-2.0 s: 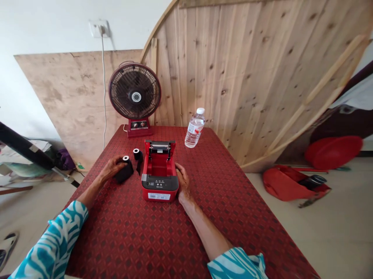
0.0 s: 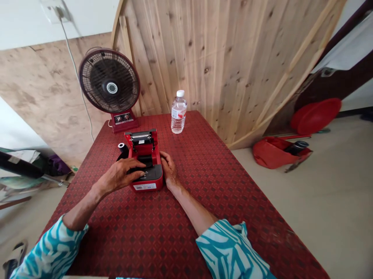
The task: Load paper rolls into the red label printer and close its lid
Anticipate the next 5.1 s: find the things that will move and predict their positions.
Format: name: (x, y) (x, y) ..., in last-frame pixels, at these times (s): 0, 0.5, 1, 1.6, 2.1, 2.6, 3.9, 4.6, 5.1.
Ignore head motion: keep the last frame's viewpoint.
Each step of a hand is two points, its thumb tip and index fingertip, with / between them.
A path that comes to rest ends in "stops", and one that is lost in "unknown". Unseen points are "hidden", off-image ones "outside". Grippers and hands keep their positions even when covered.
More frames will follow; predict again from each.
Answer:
black paper roll with white core: (145, 160) (144, 162) (141, 161) hidden hidden hidden (144, 159) (95, 148) (108, 160)
left hand: (143, 171)/(146, 167) (141, 179)/(145, 179) (140, 182)/(145, 181) (129, 172)/(132, 164) (121, 167)/(126, 161) (128, 168)/(130, 158) (146, 161)/(149, 160) (98, 149)/(96, 142) (113, 152)/(113, 147)
right hand: (161, 158)/(158, 152) (161, 158)/(158, 152) (160, 131)/(153, 135) (157, 152)/(155, 146) (162, 152)/(158, 147) stops

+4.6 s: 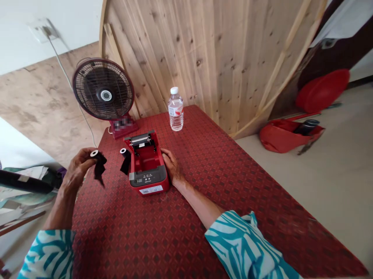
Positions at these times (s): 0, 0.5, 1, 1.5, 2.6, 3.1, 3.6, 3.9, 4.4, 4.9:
black paper roll with white core: (97, 158) (111, 168) stops
black paper roll with white core: (125, 155) (125, 155) (118, 151) (144, 159) (148, 162) (146, 162) hidden hidden hidden hidden
left hand: (100, 159)/(98, 152) (116, 159)/(115, 155) (120, 153)/(116, 150) (146, 163)/(148, 155) (147, 177)/(150, 176) (147, 186)/(151, 181) (136, 180)/(137, 168) (136, 178)/(137, 170) (129, 172)/(129, 164) (133, 175)/(133, 165)
right hand: (164, 154)/(159, 150) (163, 155)/(159, 150) (163, 154)/(159, 150) (163, 154)/(158, 149) (163, 154)/(158, 150) (158, 133)/(152, 134) (161, 155)/(157, 149) (161, 156)/(157, 149) (164, 156)/(160, 152) (164, 156)/(160, 152)

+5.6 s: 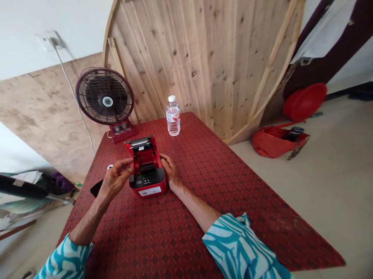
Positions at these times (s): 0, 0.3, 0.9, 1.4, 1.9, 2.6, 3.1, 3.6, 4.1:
black paper roll with white core: (111, 168) (111, 168) (111, 168) (111, 168) (111, 168) (135, 166) (139, 167) (146, 162) (146, 167)
black paper roll with white core: (147, 167) (145, 165) (126, 156) (123, 161) stops
left hand: (134, 169)/(133, 161) (149, 164)/(152, 167) (127, 159)/(127, 148) (124, 161)/(123, 157) (111, 172)/(112, 165) (136, 170)/(137, 161) (142, 170)/(145, 163) (144, 164)/(147, 158) (147, 165)/(151, 163)

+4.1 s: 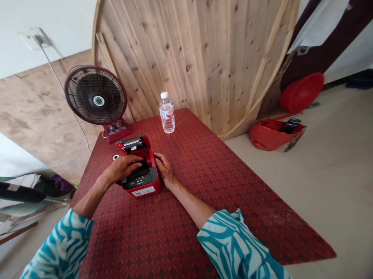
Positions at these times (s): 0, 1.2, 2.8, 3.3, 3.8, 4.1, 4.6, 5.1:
red label printer with black lid: (140, 167) (141, 165) (144, 173) (143, 173) (141, 171) (148, 169) (145, 170) (145, 170)
left hand: (141, 165)/(144, 163) (136, 192)/(140, 186) (128, 178)/(129, 168) (129, 179)/(130, 167) (128, 180)/(131, 167) (127, 170)/(131, 161) (141, 161)/(147, 161) (139, 165)/(144, 166)
right hand: (156, 159)/(152, 154) (150, 138)/(145, 140) unknown

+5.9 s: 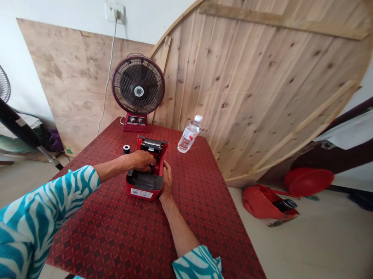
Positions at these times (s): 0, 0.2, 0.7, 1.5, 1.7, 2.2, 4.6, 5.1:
black paper roll with white core: (148, 167) (149, 164) (111, 146) (114, 152) stops
black paper roll with white core: (126, 150) (126, 150) (126, 150) (127, 148) (123, 143) (149, 163) (143, 168) (143, 169)
left hand: (148, 170)/(152, 170) (148, 165)/(154, 162) (112, 146)/(115, 140) (125, 148)/(127, 144) (125, 146)/(129, 141) (149, 166)/(151, 162) (135, 187)/(141, 186) (134, 189)/(141, 186)
right hand: (164, 167)/(162, 161) (164, 167)/(162, 161) (164, 168)/(163, 162) (164, 168)/(162, 162) (164, 167)/(162, 162) (164, 167)/(162, 161) (168, 160)/(162, 158) (175, 157)/(168, 155)

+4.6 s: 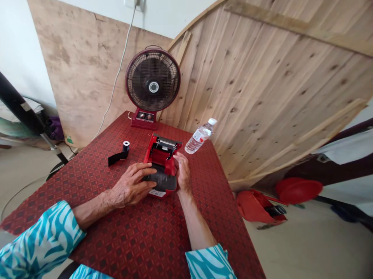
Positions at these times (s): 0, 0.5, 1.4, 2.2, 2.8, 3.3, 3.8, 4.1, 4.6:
left hand: (150, 186)/(156, 185) (149, 188)/(156, 185) (148, 189)/(156, 186) (149, 184)/(152, 166) (146, 167)/(145, 157) (145, 168)/(146, 157) (146, 168)/(148, 156) (152, 158)/(154, 153) (157, 167)/(162, 167)
right hand: (181, 160)/(174, 158) (188, 158)/(180, 155) (179, 168)/(175, 169) (177, 171)/(178, 161) (177, 175)/(175, 165) (176, 175)/(174, 165) (178, 174)/(173, 165) (178, 172)/(173, 163) (178, 171)/(173, 162)

